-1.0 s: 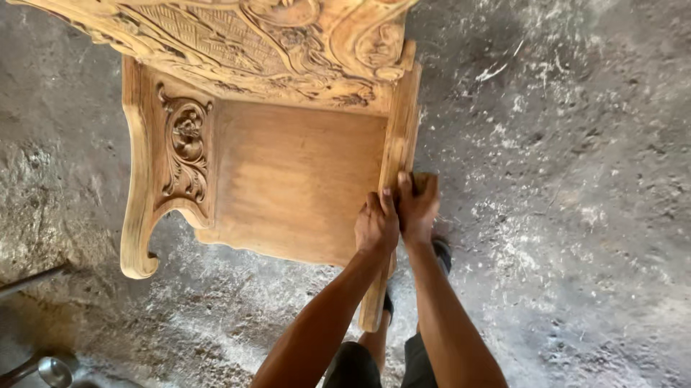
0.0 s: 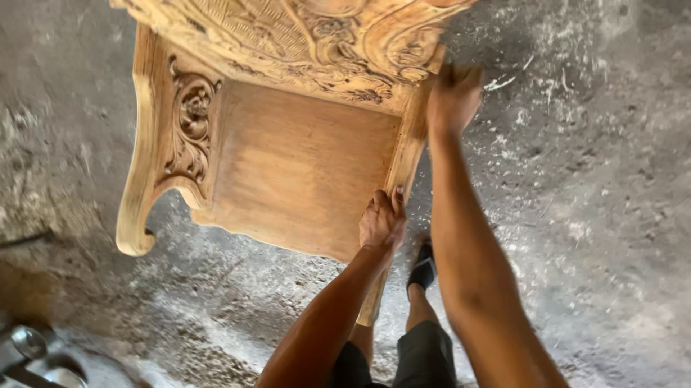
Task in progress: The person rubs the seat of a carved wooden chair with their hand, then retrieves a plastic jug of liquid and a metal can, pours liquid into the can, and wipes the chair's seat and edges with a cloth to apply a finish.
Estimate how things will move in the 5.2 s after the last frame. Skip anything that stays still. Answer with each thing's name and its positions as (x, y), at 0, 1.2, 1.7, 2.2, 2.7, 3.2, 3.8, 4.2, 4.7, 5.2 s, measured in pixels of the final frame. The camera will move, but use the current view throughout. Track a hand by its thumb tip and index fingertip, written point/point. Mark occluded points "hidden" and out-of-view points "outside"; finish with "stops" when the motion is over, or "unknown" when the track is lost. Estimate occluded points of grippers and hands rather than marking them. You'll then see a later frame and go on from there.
small folded piece of sandpaper: (458, 73) (449, 93) (459, 78) (441, 109) (454, 75) (431, 140) (382, 283) (378, 268) (417, 290) (424, 116)
left hand: (399, 188)/(386, 201) (392, 187)/(382, 206) (394, 189)/(381, 207) (393, 190)/(382, 204) (393, 189)/(384, 207) (390, 189)/(388, 200) (378, 179)/(372, 176) (379, 177)/(371, 177) (421, 306)/(407, 268) (397, 201)/(360, 174)
right hand: (436, 73)/(448, 89) (436, 84)/(438, 96) (444, 74)/(452, 84) (438, 79)/(437, 92) (438, 76)/(439, 92) (424, 130)/(427, 146) (384, 268)/(386, 266) (376, 253)/(379, 245) (421, 285)/(427, 273) (421, 113)/(419, 111)

